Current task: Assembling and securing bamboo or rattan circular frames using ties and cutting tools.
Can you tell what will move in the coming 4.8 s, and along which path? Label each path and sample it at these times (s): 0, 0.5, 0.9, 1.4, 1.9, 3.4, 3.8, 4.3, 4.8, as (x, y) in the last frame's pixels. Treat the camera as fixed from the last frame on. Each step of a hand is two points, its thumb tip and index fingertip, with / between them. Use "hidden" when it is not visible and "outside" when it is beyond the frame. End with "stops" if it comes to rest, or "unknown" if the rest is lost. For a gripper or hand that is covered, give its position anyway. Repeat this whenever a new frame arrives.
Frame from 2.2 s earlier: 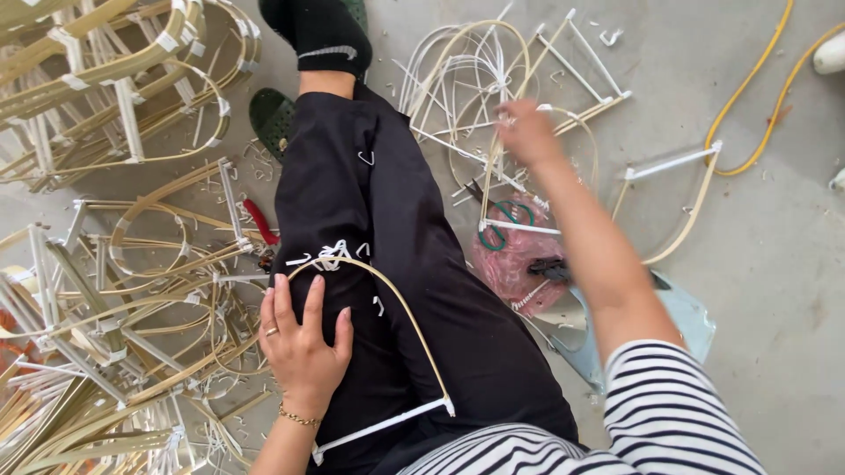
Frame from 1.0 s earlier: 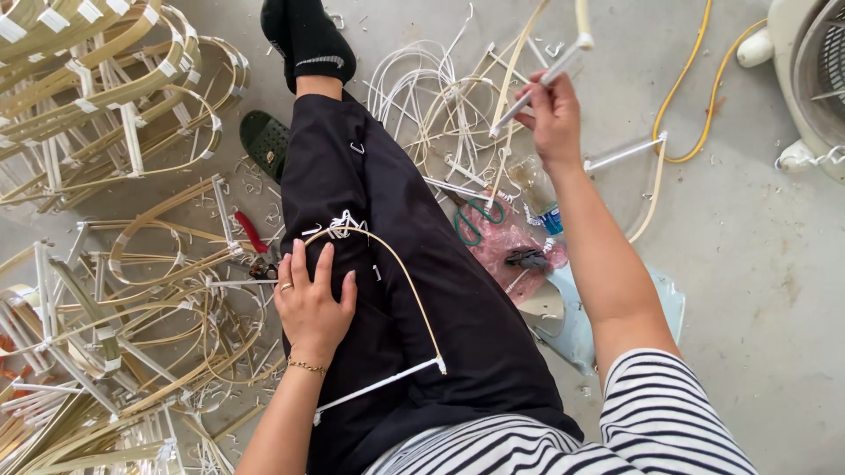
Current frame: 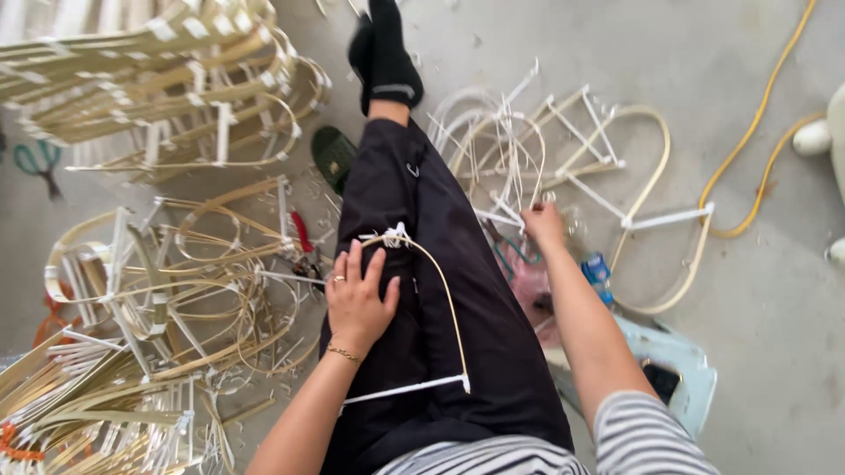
small bamboo arch with white crossbar: (403, 321) (403, 321) (381, 282) (381, 324) (364, 320) stops
double bamboo arch frame with white bindings: (508, 172) (545, 158) (540, 287) (458, 379) (372, 354) (341, 325) (300, 383) outside outside
left hand: (394, 280)/(380, 249) (372, 286)/(346, 247) (342, 306)/(303, 274) (334, 346)/(308, 316) (290, 366)/(256, 308) (240, 400)/(243, 356) outside outside outside
right hand: (521, 211)/(532, 209) (558, 218)/(578, 191) (588, 314)/(585, 294) (555, 408)/(543, 383) (492, 413)/(482, 384) (472, 337)/(450, 300) (443, 307)/(423, 301) outside/(329, 448) (415, 465)/(430, 441)

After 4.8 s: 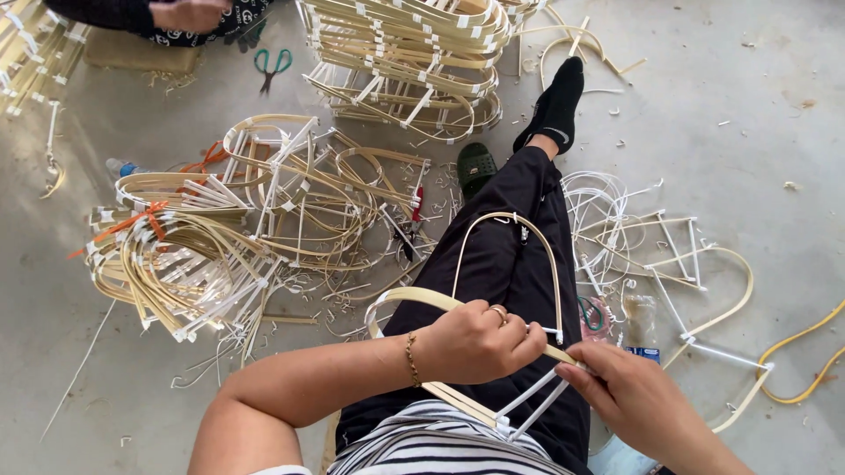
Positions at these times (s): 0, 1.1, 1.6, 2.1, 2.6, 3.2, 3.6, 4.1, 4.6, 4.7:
small bamboo arch with white crossbar: (508, 274) (508, 274) (508, 274) (508, 274) (508, 274) (535, 290) (607, 258) (610, 266) (618, 264) (618, 264)
double bamboo arch frame with white bindings: (469, 359) (507, 223) (508, 184) (509, 177) (495, 218) (378, 283) (403, 284) (449, 291) (479, 264) (482, 270)
left hand: (515, 330)/(513, 319) (514, 216)/(519, 171) (493, 280)/(519, 263) (489, 271)/(519, 255) (466, 314)/(472, 298) (369, 254)/(360, 266) (428, 269)/(419, 282) (478, 264)/(469, 265) (515, 253)/(512, 242) (515, 253)/(511, 240)
right hand: (573, 369)/(583, 365) (539, 312)/(545, 302) (569, 310)/(606, 256) (575, 308)/(589, 274) (655, 415)/(652, 398) (568, 352)/(570, 327) (591, 308)/(594, 300) (586, 307)/(595, 294) (656, 342)/(655, 343) (669, 355)/(668, 359)

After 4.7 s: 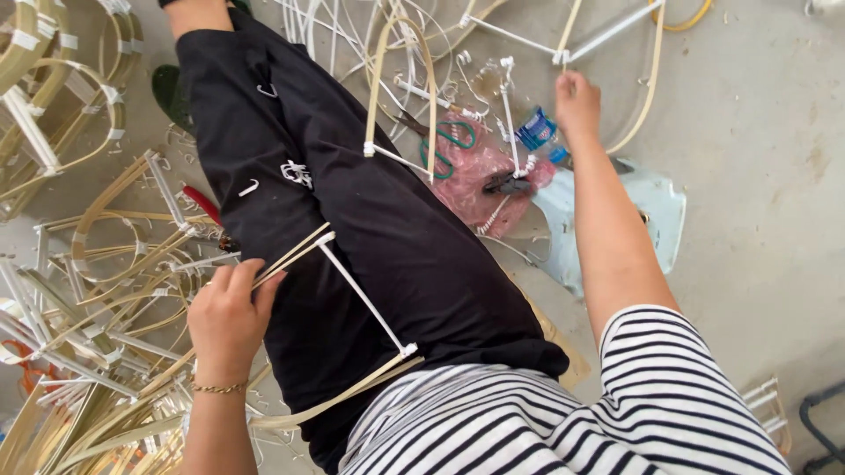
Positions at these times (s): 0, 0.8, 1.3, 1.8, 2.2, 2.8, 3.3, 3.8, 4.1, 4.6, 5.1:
double bamboo arch frame with white bindings: (271, 346) (290, 318) (290, 317) (302, 333) (302, 333) (319, 319) (309, 298) (303, 300) (304, 299) (311, 295) (341, 286)
white rod with knotted ends: (511, 116) (500, 107) (530, 127) (455, 173) (471, 202) hidden hidden hidden hidden hidden hidden
white rod with spiral wrapping: (495, 214) (495, 214) (495, 214) hidden hidden hidden (503, 200) (515, 201) (544, 161) (503, 139) (468, 117)
left hand: (280, 276)/(262, 268) (295, 266)/(259, 241) (294, 261)/(259, 236) (445, 306)/(430, 280) (423, 320)/(415, 305) (378, 304)/(364, 265) (373, 291)/(368, 265) (370, 294)/(363, 269) (372, 294)/(362, 270) (376, 297)/(365, 275) (369, 327)/(357, 298)
right hand: (558, 81)/(562, 79) (496, 147)/(509, 149) (524, 146)/(515, 142) (459, 223)/(441, 216) (465, 262)/(458, 253) unknown

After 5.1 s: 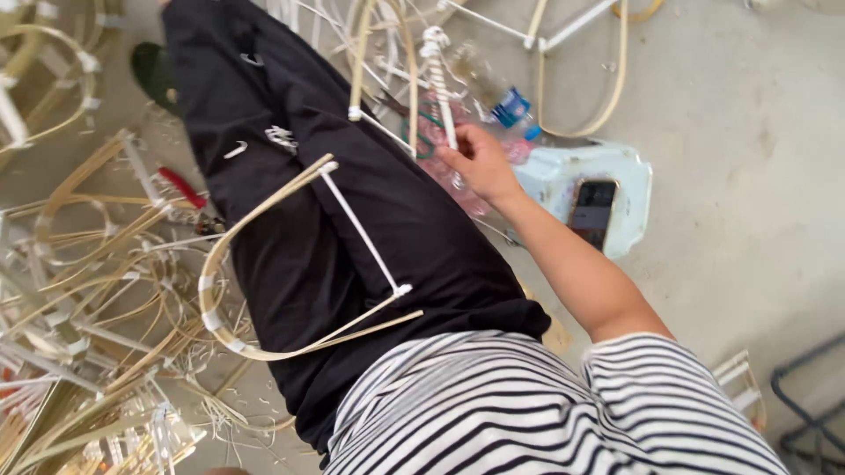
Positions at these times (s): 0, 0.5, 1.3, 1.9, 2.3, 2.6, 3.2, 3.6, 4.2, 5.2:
double bamboo arch frame with white bindings: (297, 267) (297, 267) (297, 267) (297, 267) (297, 267) (297, 267) (297, 267) (297, 267) (297, 267) (317, 266)
white rod with spiral wrapping: (444, 106) (446, 123) stops
wide single bamboo arch: (584, 77) (612, 87) outside (270, 331) (318, 406) outside outside outside outside hidden
white crossbar rod with tie ends: (578, 24) (578, 24) outside (380, 296) (419, 392) (349, 447) outside (321, 459) (290, 412) (317, 170)
left hand: (346, 255)/(334, 227) (326, 222)/(319, 196) (376, 259)/(358, 210) (358, 436)/(335, 440) outside outside/(138, 400) outside outside outside (373, 365)/(367, 335)
right hand: (442, 151)/(447, 142) (559, 99)/(564, 103) (498, 106)/(501, 76) (386, 441)/(396, 415) outside outside outside outside outside (326, 178)/(284, 146)

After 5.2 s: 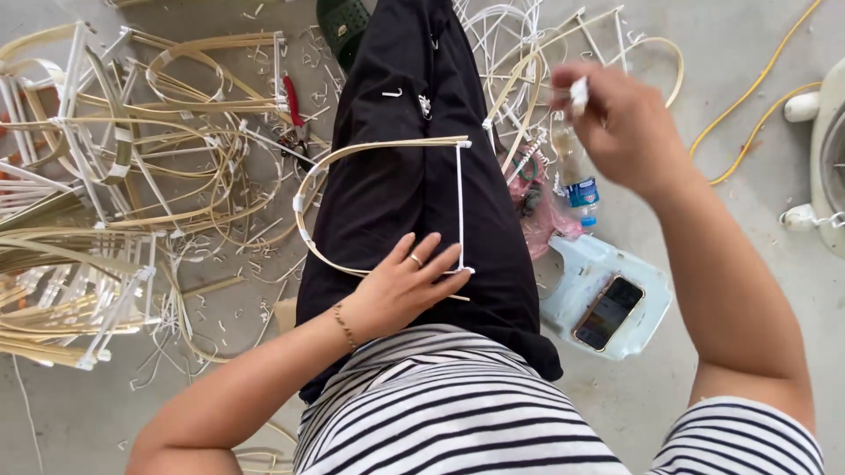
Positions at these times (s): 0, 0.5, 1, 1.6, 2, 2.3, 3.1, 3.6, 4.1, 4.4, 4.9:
double bamboo arch frame with white bindings: (385, 208) (334, 212) (352, 272) (350, 278) (359, 288) (356, 288) (356, 295) (353, 297) stops
white crossbar rod with tie ends: (577, 99) (550, 232) (544, 290) (439, 292) (437, 305) (434, 314) (432, 315) (433, 316) stops
left hand: (439, 304)/(463, 270) (357, 155)/(365, 105) (407, 217)/(421, 196) (409, 237)/(414, 212) (438, 281)/(439, 256) (447, 289)/(439, 270) (443, 285)/(434, 269) (442, 290)/(433, 272) (426, 272)/(445, 258) (433, 279)/(449, 268) (451, 277)/(440, 271)
right hand: (576, 109)/(569, 67) (569, 234)/(546, 207) (563, 267)/(531, 262) (435, 261)/(429, 284) (431, 279)/(427, 294) (459, 270)/(447, 247) (457, 288)/(460, 259) (438, 312)/(449, 292) (431, 304)/(438, 291) (432, 305)/(437, 294) (433, 307)/(448, 302)

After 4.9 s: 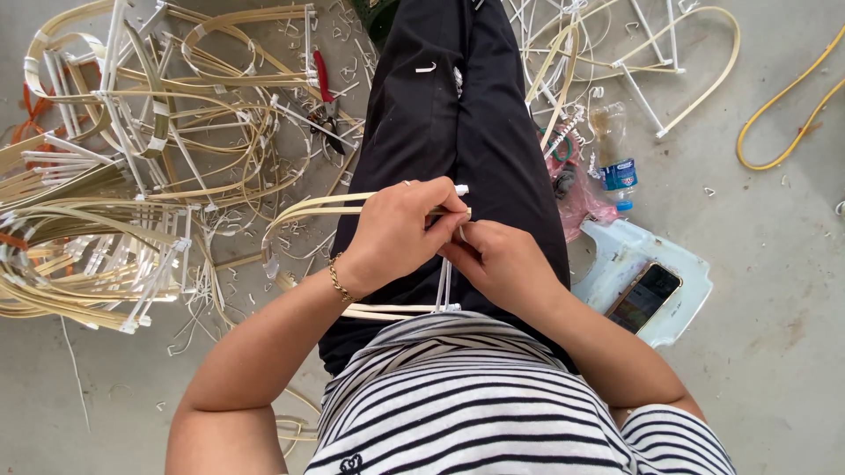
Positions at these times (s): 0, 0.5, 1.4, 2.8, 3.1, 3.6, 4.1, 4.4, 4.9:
left hand: (463, 218)/(452, 212) (453, 217)/(458, 215) (449, 241)/(451, 235) (448, 228)/(456, 222) (443, 212)/(452, 198) (444, 214)/(453, 205) (449, 224)/(436, 214) (454, 232)/(445, 226) (461, 243)/(459, 235)
right hand: (444, 251)/(460, 248) (473, 225)/(478, 219) (453, 179)/(454, 168) (450, 170)/(458, 168) (460, 225)/(465, 216) (467, 243)/(471, 235) (464, 278)/(462, 266) (470, 304)/(473, 289) (459, 194)/(442, 213)

